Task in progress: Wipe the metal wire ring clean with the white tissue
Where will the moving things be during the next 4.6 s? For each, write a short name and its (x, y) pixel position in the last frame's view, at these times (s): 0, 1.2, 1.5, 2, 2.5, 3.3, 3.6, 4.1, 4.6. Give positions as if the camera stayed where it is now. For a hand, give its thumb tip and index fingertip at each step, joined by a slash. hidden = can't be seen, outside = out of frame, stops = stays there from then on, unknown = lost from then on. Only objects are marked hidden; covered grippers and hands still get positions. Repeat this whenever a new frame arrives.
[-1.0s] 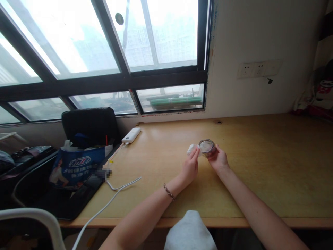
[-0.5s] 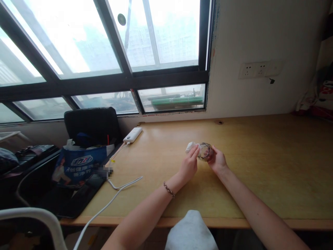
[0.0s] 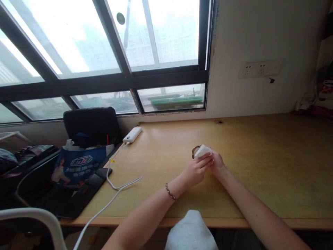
metal wire ring: (199, 151) (211, 146) (207, 149) (204, 151) (206, 156) (205, 151) (205, 152) (206, 152) (213, 147)
white tissue: (202, 151) (198, 149) (202, 151) (195, 148) (197, 148) (197, 154) (192, 148) (191, 146) (197, 150)
left hand: (205, 168)/(215, 161) (201, 165)/(210, 155) (204, 166)/(214, 157) (198, 162)/(207, 151) (203, 163)/(209, 153) (197, 156)/(200, 149) (195, 157)/(200, 147) (193, 160)/(202, 148) (199, 166)/(209, 155)
right hand: (207, 146)/(203, 149) (217, 145)/(216, 143) (213, 148)/(211, 147) (210, 147)/(208, 146) (206, 149)/(204, 150) (213, 146)/(213, 149) (212, 145)/(212, 149) (212, 146)/(211, 147) (220, 144)/(218, 143)

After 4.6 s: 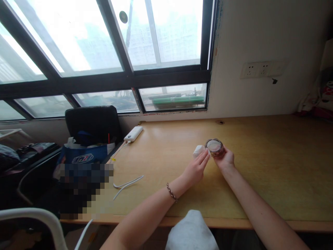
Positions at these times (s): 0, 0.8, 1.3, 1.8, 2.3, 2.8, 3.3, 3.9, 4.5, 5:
metal wire ring: (214, 147) (210, 150) (203, 157) (205, 155) (206, 154) (198, 151) (196, 146) (198, 148) (228, 132) (243, 132)
white tissue: (199, 150) (203, 151) (191, 148) (203, 150) (191, 147) (194, 156) (195, 154) (193, 154) (196, 156) (195, 155)
left hand: (201, 166)/(211, 155) (203, 168)/(215, 158) (193, 158)/(200, 147) (205, 167)/(216, 160) (195, 160)/(204, 149) (194, 156)/(198, 149) (186, 145)/(198, 147) (189, 147)/(192, 148) (195, 151)/(195, 150) (194, 151)/(194, 150)
right hand: (221, 145)/(220, 143) (214, 149)/(212, 149) (208, 149)/(207, 151) unknown

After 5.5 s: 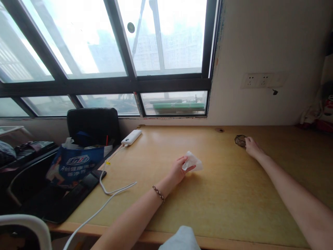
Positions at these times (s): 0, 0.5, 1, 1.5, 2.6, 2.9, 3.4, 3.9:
white tissue: (192, 162) (192, 160) (199, 162) (195, 162) (199, 162) (199, 161) (196, 162) (199, 163)
left hand: (188, 158)/(188, 157) (186, 156)/(192, 155) (191, 159)/(194, 159) (188, 158)/(189, 155) (194, 161)/(195, 163) (193, 160)/(195, 163) (188, 162)/(191, 160) (190, 165)/(192, 166)
right hand: (242, 144)/(241, 140) (197, 161)/(196, 160) (208, 156)/(205, 157) (203, 162)/(199, 162) (203, 161)/(203, 163) (205, 159)/(204, 161) (208, 161)/(207, 160) (210, 158)/(209, 159)

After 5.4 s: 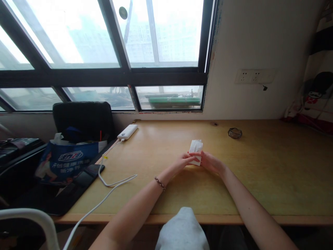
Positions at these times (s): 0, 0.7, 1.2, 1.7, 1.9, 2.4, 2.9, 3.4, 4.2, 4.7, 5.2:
white tissue: (196, 152) (197, 155) (198, 152) (200, 147) (198, 148) (195, 144) (198, 149) (195, 152) (196, 155) (193, 150) (191, 149)
left hand: (196, 157)/(200, 161) (196, 161)/(199, 165) (193, 157)/(196, 161) (189, 151)/(190, 155) (190, 150)/(187, 150) (188, 150)/(189, 150) (188, 150)/(188, 146) (187, 149)/(187, 152) (188, 149)/(187, 154) (182, 146)/(182, 150) (182, 146)/(181, 150)
right hand: (202, 151)/(191, 154) (206, 145)/(197, 144) (211, 142)/(203, 142) (215, 141)/(210, 140) (213, 142)/(207, 141) (213, 143)/(209, 141) (204, 147)/(204, 144) (204, 147)/(204, 145) (204, 148)/(204, 145) (206, 144)/(202, 148) (204, 147)/(202, 148)

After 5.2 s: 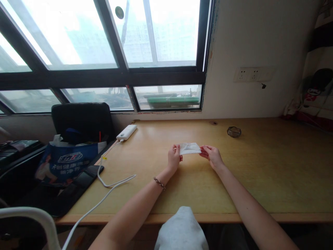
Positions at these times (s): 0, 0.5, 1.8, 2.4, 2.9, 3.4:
white tissue: (190, 149) (193, 148) (196, 151) (200, 153) (216, 157) (246, 156)
left hand: (180, 146)/(180, 150) (183, 147)/(183, 150) (186, 148)/(186, 152) (196, 166)/(199, 157) (200, 176)/(204, 162) (201, 175)/(204, 162)
right hand: (202, 146)/(201, 147) (203, 147)/(204, 143) (204, 146)/(204, 145) (199, 155)/(198, 149) (211, 168)/(214, 157) (244, 166)/(241, 157)

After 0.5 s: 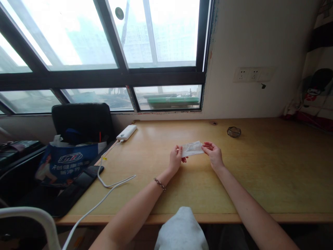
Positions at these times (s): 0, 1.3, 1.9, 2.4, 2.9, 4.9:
white tissue: (193, 149) (196, 151) (200, 153) (216, 157) (246, 157) (249, 157)
left hand: (183, 147)/(183, 151) (186, 149)/(186, 152) (196, 166)/(199, 157) (200, 176)/(204, 162) stops
right hand: (203, 147)/(204, 143) (204, 146)/(204, 145) (199, 155)/(198, 149) (211, 168)/(214, 158) (244, 166)/(241, 157) unknown

